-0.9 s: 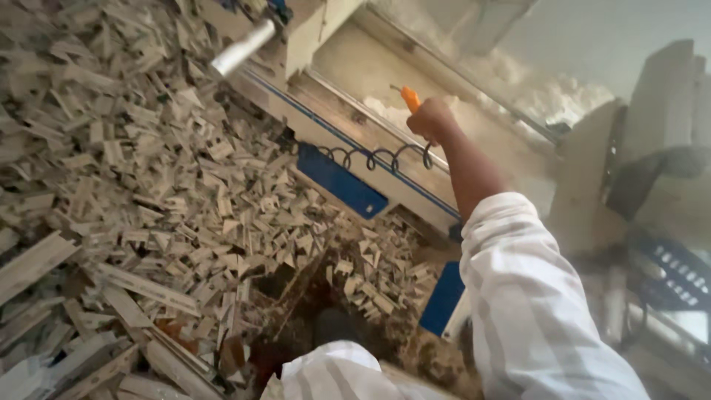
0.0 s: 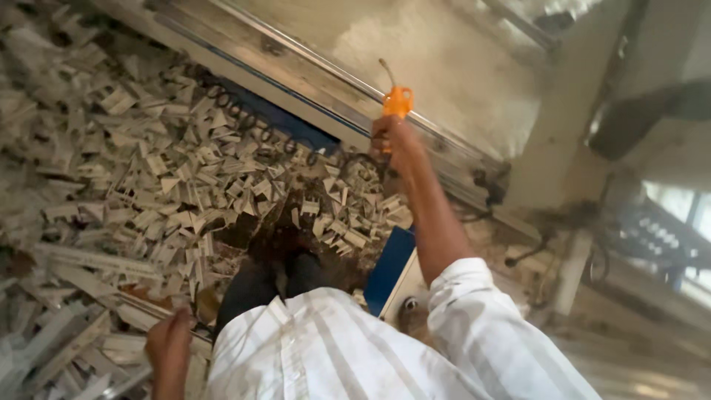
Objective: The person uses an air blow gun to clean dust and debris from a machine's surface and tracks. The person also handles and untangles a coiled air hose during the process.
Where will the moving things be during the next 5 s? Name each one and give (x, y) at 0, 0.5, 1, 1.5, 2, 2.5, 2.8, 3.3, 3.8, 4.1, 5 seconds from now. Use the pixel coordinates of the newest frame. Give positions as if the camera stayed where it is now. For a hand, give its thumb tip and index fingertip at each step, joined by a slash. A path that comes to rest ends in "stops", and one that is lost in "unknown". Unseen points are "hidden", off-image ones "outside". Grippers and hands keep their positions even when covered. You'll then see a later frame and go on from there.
orange air blow gun: (396, 106) (423, 168) (422, 201) (390, 171) (390, 158) (339, 154) (325, 145) (309, 121) (295, 107) (305, 107) (346, 125)
black coiled air hose: (278, 140) (258, 143) (235, 144) (238, 181) (226, 137) (207, 149) (204, 143) (192, 139) (182, 137) (184, 133) (192, 131)
left hand: (188, 304)/(190, 319) (309, 184)/(300, 136) (264, 184)/(268, 186) (264, 253)/(265, 275) (279, 225)/(271, 235) (252, 224)/(249, 231) (247, 223)/(244, 231) (228, 212)/(225, 226) (214, 210)/(214, 220) (217, 204)/(215, 219) (227, 201)/(222, 218)
right hand: (376, 122)/(383, 126) (395, 176)/(409, 187) (395, 195)/(404, 202) (366, 178)/(366, 180) (367, 167)/(366, 171) (324, 166)/(325, 169) (308, 155)/(309, 163) (291, 143)/(296, 146) (275, 131)/(281, 132) (283, 132)/(288, 132) (320, 133)/(324, 134)

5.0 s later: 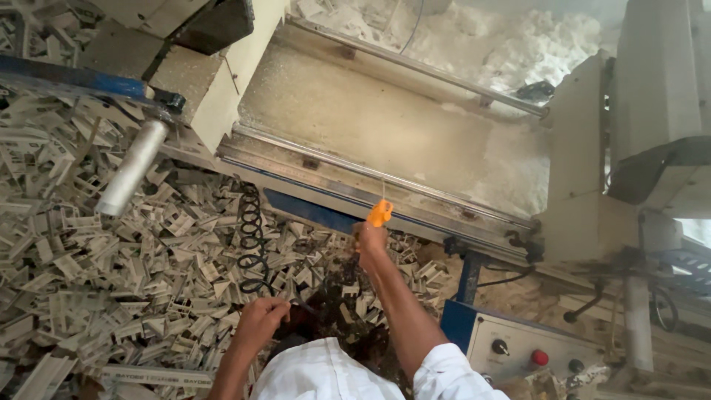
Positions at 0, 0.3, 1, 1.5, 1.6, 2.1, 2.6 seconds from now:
orange air blow gun: (379, 214) (397, 227) (442, 261) (420, 259) (409, 259) (398, 262) (501, 265)
black coiled air hose: (252, 247) (253, 245) (272, 241) (267, 235) (263, 236) (258, 238) (287, 229)
left hand: (287, 304)/(283, 321) (287, 302)/(285, 315) (309, 282)/(300, 299) (296, 280)/(290, 295) (288, 280)/(285, 288) (284, 291)/(275, 308) (335, 261)/(320, 280)
right hand: (357, 226)/(361, 226) (374, 226)/(375, 231) (417, 249)/(420, 251) (401, 250)/(399, 250) (390, 252)/(387, 253) (372, 257)/(378, 260) (470, 243)/(473, 255)

